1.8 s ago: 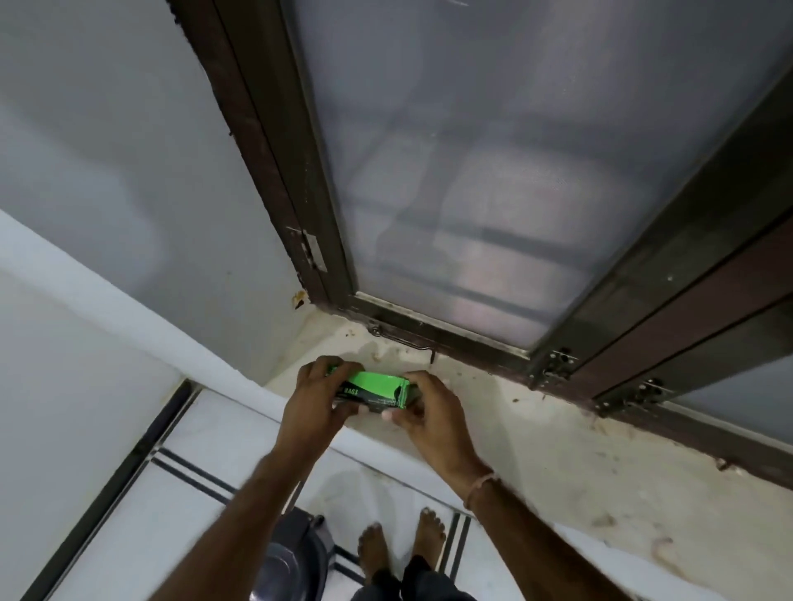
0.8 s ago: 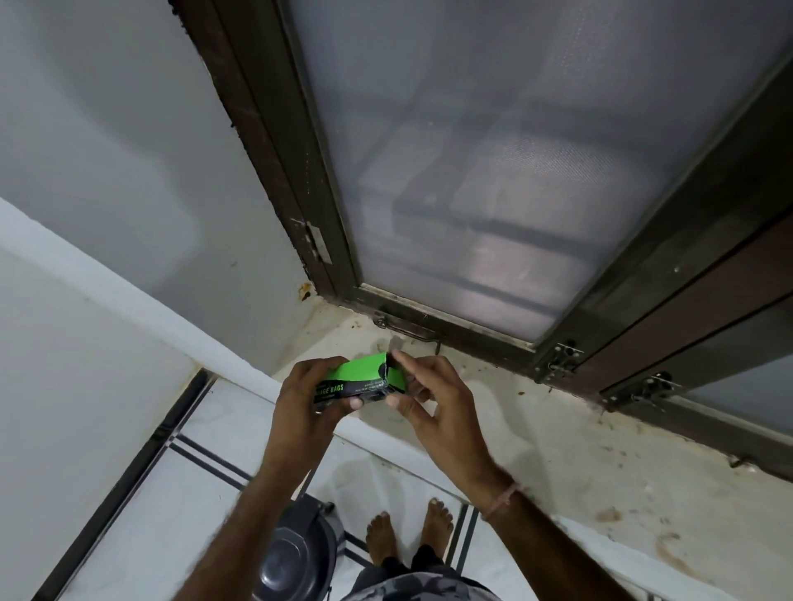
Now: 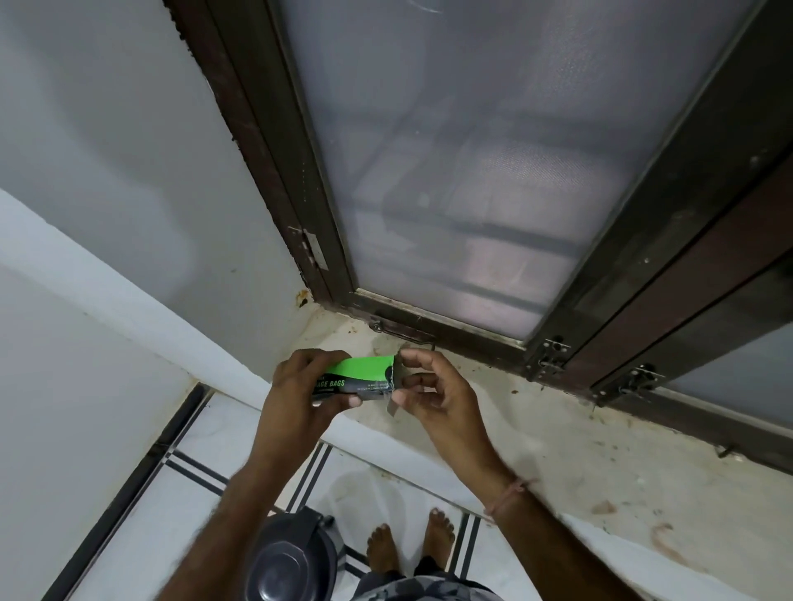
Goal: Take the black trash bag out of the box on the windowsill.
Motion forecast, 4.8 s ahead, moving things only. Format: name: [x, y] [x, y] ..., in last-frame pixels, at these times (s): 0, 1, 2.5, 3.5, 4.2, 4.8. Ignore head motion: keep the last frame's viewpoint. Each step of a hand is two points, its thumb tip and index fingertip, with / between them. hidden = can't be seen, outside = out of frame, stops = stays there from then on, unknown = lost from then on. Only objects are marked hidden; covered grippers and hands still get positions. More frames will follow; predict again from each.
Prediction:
roll of black trash bags: hidden [452, 386] [288, 556] [254, 583] stops
left hand: [360, 396]/[347, 357] [349, 399]/[360, 351] [278, 491]/[325, 508] [248, 523]/[303, 514] [241, 513]/[310, 515] [242, 512]/[307, 515]
right hand: [394, 393]/[401, 358] [449, 404]/[459, 388] [324, 502]/[334, 516] [335, 503]/[321, 514] [336, 507]/[334, 532] [334, 510]/[318, 510]

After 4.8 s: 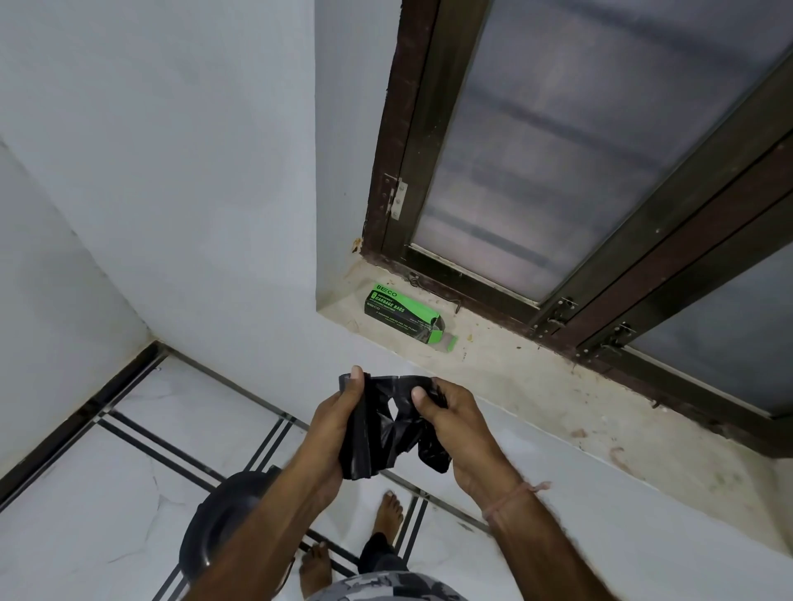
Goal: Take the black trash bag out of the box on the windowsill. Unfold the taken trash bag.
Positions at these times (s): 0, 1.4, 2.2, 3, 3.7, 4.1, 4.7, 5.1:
green and black garbage bag box: [404, 313] [404, 313] [404, 313] [410, 315] [405, 297] [412, 306] [420, 311] [428, 311]
roll of black trash bags: [357, 426] [360, 393] [408, 371] [485, 328] [472, 323] [471, 320] hidden hidden
black trash bag: [415, 421] [430, 391] [445, 437] [504, 384] hidden hidden [483, 336] [485, 323]
left hand: [361, 365]/[392, 388] [372, 361]/[365, 380] [381, 339]/[395, 344] [412, 333]/[407, 301] [411, 318]/[405, 287] [424, 321]/[409, 299] [432, 322]/[413, 304] [438, 321]/[418, 304]
right hand: [414, 388]/[398, 388] [423, 377]/[422, 404] [408, 387]/[405, 380] [483, 334]/[486, 323] [478, 328]/[470, 309] [472, 325]/[468, 309] [464, 321]/[459, 308] [463, 318]/[471, 304]

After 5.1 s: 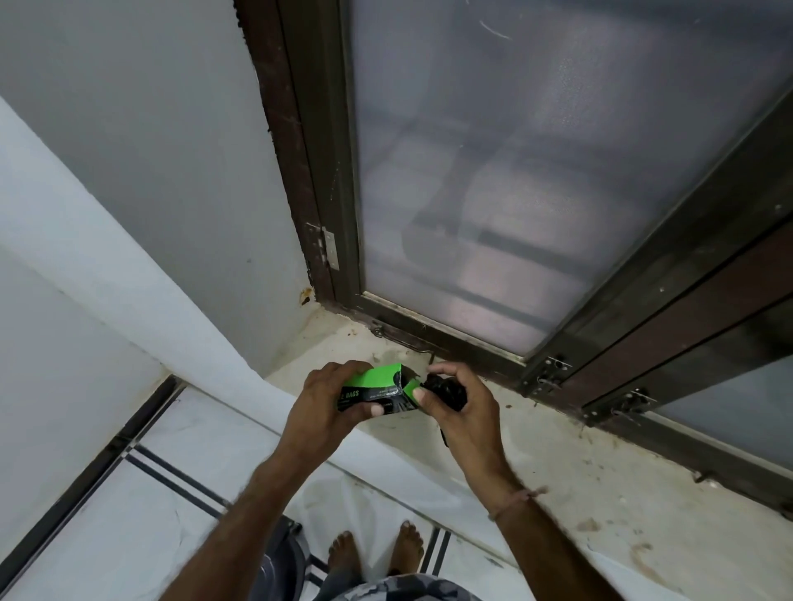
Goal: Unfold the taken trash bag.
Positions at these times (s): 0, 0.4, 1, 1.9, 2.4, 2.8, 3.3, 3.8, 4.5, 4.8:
black trash bag: [446, 398] [459, 411] [453, 412] [448, 404] [452, 412] [442, 416] [435, 415] [442, 421] [365, 479] [281, 516]
left hand: [381, 403]/[369, 371] [374, 399]/[363, 366] [365, 396]/[353, 362] [385, 407]/[375, 375] [390, 409]/[379, 377] [393, 411]/[383, 378] [387, 406]/[381, 371] [377, 409]/[378, 360] [362, 434]/[367, 451] [258, 468]/[260, 490]
right hand: [418, 393]/[428, 373] [440, 389]/[446, 369] [462, 360]/[428, 366] [408, 405]/[413, 399] [418, 382]/[419, 391] [422, 382]/[416, 386] [415, 399]/[414, 390] [423, 398]/[420, 389] [377, 412]/[337, 430] [281, 466]/[268, 482]

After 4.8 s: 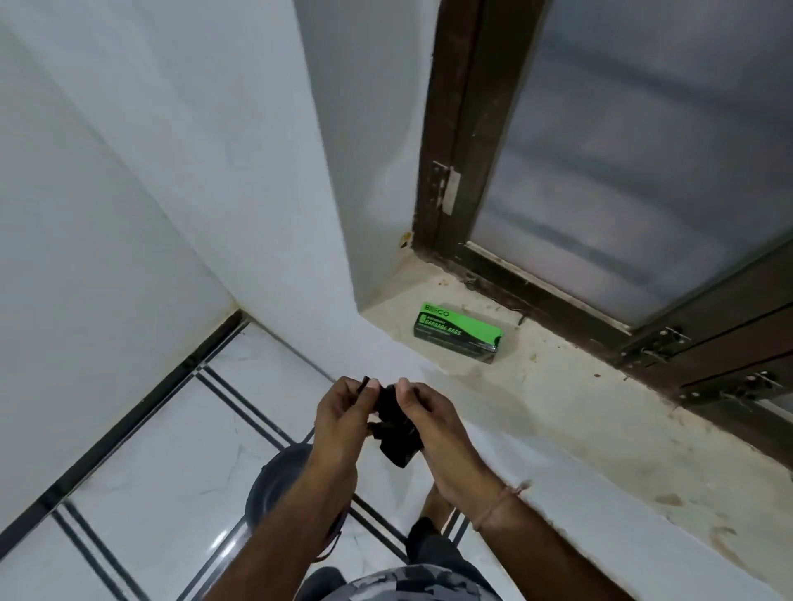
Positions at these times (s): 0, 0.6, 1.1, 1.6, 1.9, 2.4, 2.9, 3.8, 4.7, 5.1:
black trash bag: [395, 425] [96, 562] outside outside outside outside outside outside outside outside
left hand: [375, 382]/[375, 400] [71, 525]/[72, 555] outside outside outside outside outside outside outside outside
right hand: [403, 380]/[383, 395] [137, 504]/[151, 502] outside outside outside outside outside outside outside outside

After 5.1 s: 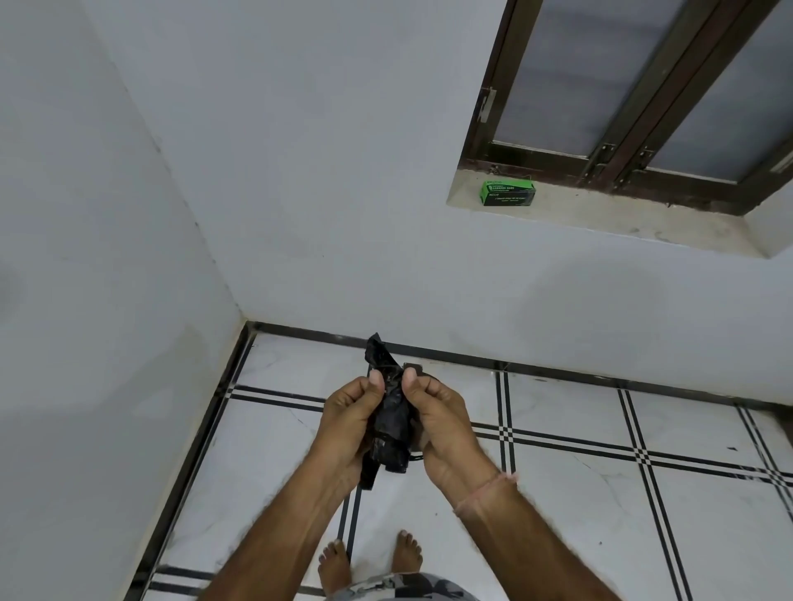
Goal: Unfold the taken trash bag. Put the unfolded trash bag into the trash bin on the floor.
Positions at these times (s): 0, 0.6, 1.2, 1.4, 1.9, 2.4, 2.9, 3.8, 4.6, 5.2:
black trash bag: [389, 415] [406, 384] [399, 415] [404, 405] [407, 405] [421, 395] [418, 399] [417, 349] [337, 338] [357, 335]
left hand: [383, 375]/[399, 391] [326, 365]/[350, 373] [350, 354]/[378, 384] [351, 352]/[373, 379] [314, 375]/[356, 386] [320, 384]/[350, 398] [332, 369]/[358, 376] [319, 332]/[350, 342] [248, 289]/[281, 300] [285, 307]/[301, 312]
right hand: [398, 373]/[394, 390] [455, 365]/[432, 370] [423, 382]/[421, 392] [447, 350]/[422, 365] [476, 348]/[460, 347] [509, 338]/[483, 349] [495, 328]/[462, 353] [423, 325]/[421, 324] [381, 306]/[376, 312] [387, 316]/[377, 326]

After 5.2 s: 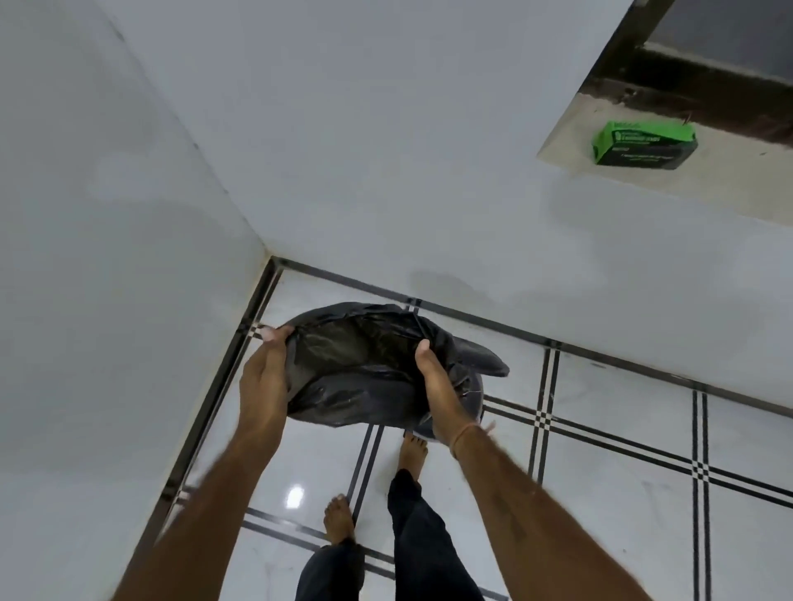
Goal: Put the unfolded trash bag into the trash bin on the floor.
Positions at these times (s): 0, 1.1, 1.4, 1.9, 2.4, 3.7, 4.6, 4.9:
black trash bag: [369, 366] [431, 391] [428, 387] [437, 389] [437, 384] [442, 384] [434, 390] [435, 390]
left hand: [265, 326]/[295, 321] [430, 391]/[417, 364] [417, 385]/[398, 357] [426, 367]/[417, 350] [415, 347]/[406, 352] [394, 378]/[400, 383] [402, 404]/[393, 409] [405, 412]/[391, 413]
right hand: [416, 340]/[402, 342] [451, 372]/[437, 381] [462, 375]/[463, 371] [464, 385]/[473, 380] [470, 376]/[478, 371] [476, 409]/[481, 408] [424, 436]/[423, 445] [415, 437]/[410, 441]

